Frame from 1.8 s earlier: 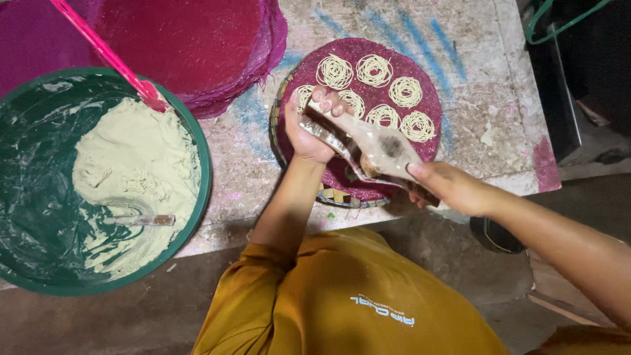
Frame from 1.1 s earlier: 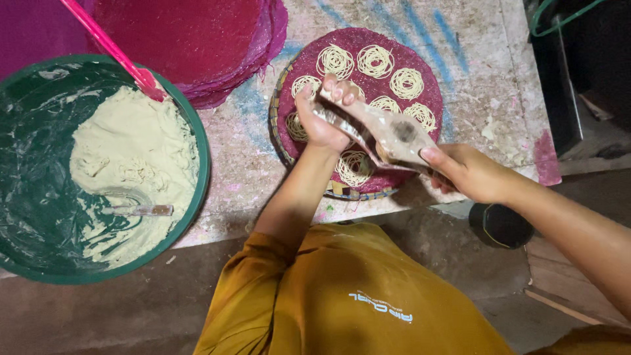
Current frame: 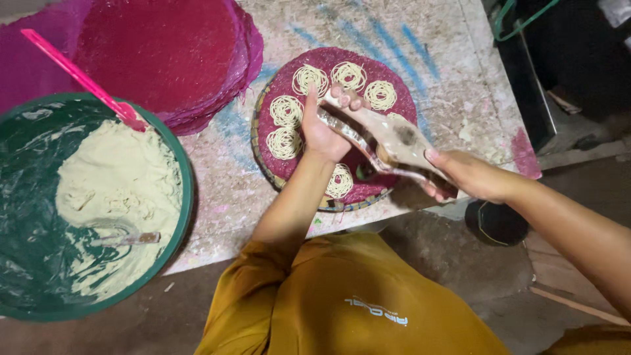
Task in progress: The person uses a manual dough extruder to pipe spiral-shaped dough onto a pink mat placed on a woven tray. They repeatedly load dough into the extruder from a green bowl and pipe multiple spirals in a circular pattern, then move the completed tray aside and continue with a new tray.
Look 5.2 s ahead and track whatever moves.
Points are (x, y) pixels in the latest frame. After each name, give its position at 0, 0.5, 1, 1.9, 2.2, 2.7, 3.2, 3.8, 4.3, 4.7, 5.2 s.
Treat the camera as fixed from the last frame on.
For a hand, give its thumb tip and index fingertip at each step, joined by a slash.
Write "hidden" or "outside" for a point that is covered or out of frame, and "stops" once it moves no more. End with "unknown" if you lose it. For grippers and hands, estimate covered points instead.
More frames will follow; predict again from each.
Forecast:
wooden dough extruder: (392, 146) (394, 130) (397, 123) (409, 148) (478, 145) (477, 167) (507, 185) (508, 179) (503, 181) (483, 164) (329, 143)
round crimson mesh mat: (156, 49) (156, 49) (156, 49) (156, 49) (156, 49) (154, 35) (161, 34) (218, 48) (334, 118) (333, 124) (336, 123)
left hand: (307, 78)/(335, 93) (318, 73)/(335, 91) (321, 66)/(344, 78) (333, 81)/(378, 73) (240, 83)/(246, 70) (216, 85)/(191, 66) (183, 28)/(178, 35) (249, 21)/(240, 10) (358, 190)/(369, 171) (380, 193)/(373, 169) (227, 93)/(255, 110)
right hand: (430, 150)/(427, 187) (426, 140)/(430, 160) (430, 137)/(430, 151) (451, 153)/(438, 184) (517, 173)/(480, 189) (492, 207)/(451, 175) (517, 225)/(463, 203) (519, 219)/(471, 190) (515, 222)/(480, 180) (499, 205)/(466, 170) (364, 146)/(379, 177)

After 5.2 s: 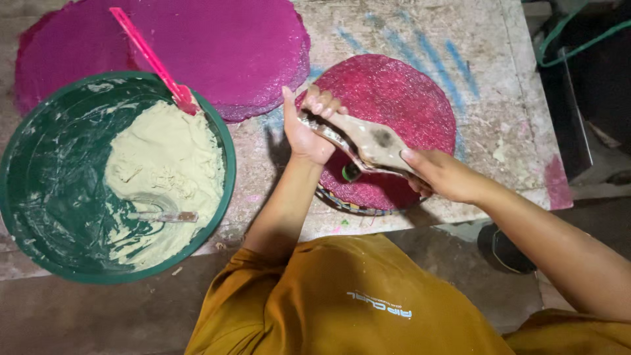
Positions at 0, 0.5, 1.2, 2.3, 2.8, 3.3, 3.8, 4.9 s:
wooden dough extruder: (373, 146) (363, 135) (361, 131) (256, 304) (100, 281) (123, 223) (80, 225) (53, 271)
metal knife with brown handle: (166, 216) (166, 216) (166, 216) (166, 216) hidden hidden hidden (43, 168)
left hand: (283, 87)/(308, 107) (276, 88)/(298, 108) (295, 96)/(327, 109) (264, 295)/(277, 273) (82, 309)/(114, 286) (133, 256)/(141, 236) (128, 241)/(138, 220) (71, 302)/(67, 272)
right hand: (406, 153)/(415, 186) (391, 143)/(399, 158) (391, 141)/(394, 148) (300, 308)/(290, 262) (201, 197)/(193, 187) (134, 230)/(80, 263) (134, 188)/(64, 232) (121, 151)/(86, 141)

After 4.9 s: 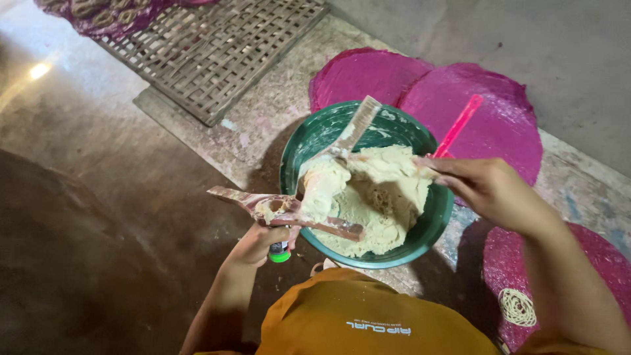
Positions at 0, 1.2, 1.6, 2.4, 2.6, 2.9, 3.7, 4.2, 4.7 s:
wooden dough extruder: (296, 205) (339, 179) (350, 168) (341, 159) (310, 157) (348, 189) (325, 161) (326, 173) (271, 150)
metal knife with brown handle: (399, 163) (428, 163) (408, 140) (411, 147) (426, 182) (373, 188) (368, 187) (383, 184) (384, 205)
left hand: (290, 234)/(299, 211) (345, 194)/(341, 163) (363, 183)/(354, 152) (356, 178)/(340, 129) (318, 155)/(303, 125) (354, 199)/(357, 166) (336, 169)/(332, 143) (338, 172)/(314, 133) (289, 161)/(286, 142)
right hand: (438, 184)/(422, 162) (451, 168)/(435, 160) (428, 164)/(432, 154) (441, 161)/(442, 147) (447, 191)/(442, 188) (389, 198)/(381, 192) (389, 201)/(381, 186) (395, 198)/(393, 201) (411, 225)/(404, 210)

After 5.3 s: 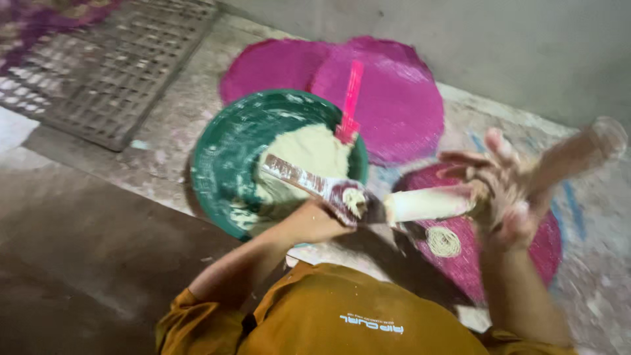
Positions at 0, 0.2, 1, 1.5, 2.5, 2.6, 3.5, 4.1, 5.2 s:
wooden dough extruder: (380, 202) (421, 223) (518, 211) (478, 193) (475, 179) (472, 182) (490, 192) (490, 167) (512, 153)
left hand: (356, 227)/(363, 203) (417, 239)/(421, 216) (498, 229)/(520, 173) (415, 128)/(424, 138) (418, 118)/(434, 124) (423, 132)/(444, 140) (430, 123)/(460, 127) (432, 108)/(443, 121) (458, 147)/(450, 139)
right hand: (508, 212)/(505, 155) (491, 281)/(523, 247) (578, 246)/(510, 245) (509, 210)/(497, 245) (503, 198)/(497, 219) (505, 199)/(495, 219) (519, 204)/(501, 231) (515, 177)/(513, 203) (530, 171)/(521, 189)

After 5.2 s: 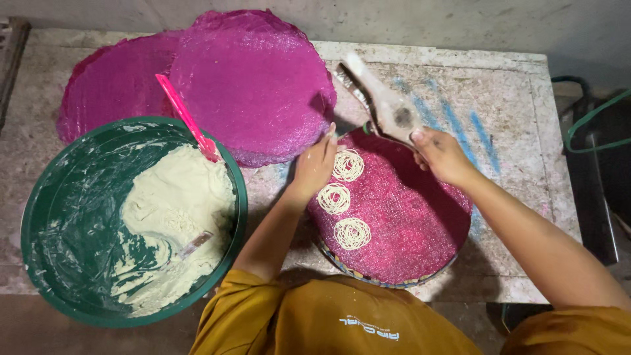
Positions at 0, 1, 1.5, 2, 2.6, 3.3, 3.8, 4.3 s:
wooden dough extruder: (394, 116) (393, 173) (399, 167) (426, 153) (463, 193) (491, 213) stops
left hand: (336, 128)/(334, 115) (318, 118)/(334, 138) (328, 111)/(345, 122) (367, 153)/(370, 146) (349, 211)/(349, 204) (356, 196)/(360, 194) (350, 207)/(348, 200) (358, 199)/(357, 200)
right hand: (414, 133)/(414, 152) (420, 184)/(426, 195) (427, 180)/(431, 193) (447, 175)/(443, 190) (488, 242)/(449, 227) (509, 261)/(465, 238) (505, 262)/(462, 242) (504, 263)/(463, 241)

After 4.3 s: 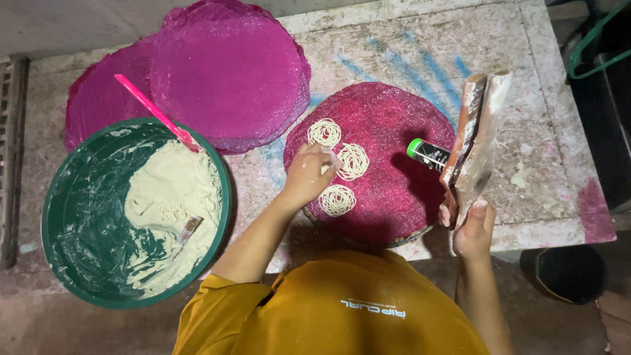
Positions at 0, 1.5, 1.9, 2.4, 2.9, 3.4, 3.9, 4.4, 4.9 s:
wooden dough extruder: (471, 162) (474, 170) (412, 158) (213, 327) (104, 307) (74, 274) (87, 274) (89, 273) (68, 267)
metal knife with brown handle: (186, 233) (186, 233) (186, 233) (186, 233) (186, 228) (185, 222) (184, 217) (174, 271) (127, 259)
left hand: (337, 166)/(337, 167) (342, 171)/(350, 166) (342, 186)/(354, 148) (222, 353)/(251, 328) (104, 336)/(121, 320) (87, 258)/(74, 258) (103, 258)/(81, 252) (106, 257)/(83, 249) (79, 261)/(58, 249)
right hand: (486, 205)/(450, 192) (493, 216)/(455, 197) (423, 207)/(422, 190) (247, 330)/(267, 295) (149, 195)/(139, 200) (204, 229)/(196, 221) (217, 214)/(201, 207) (205, 277)/(195, 270) (150, 253)/(152, 245)

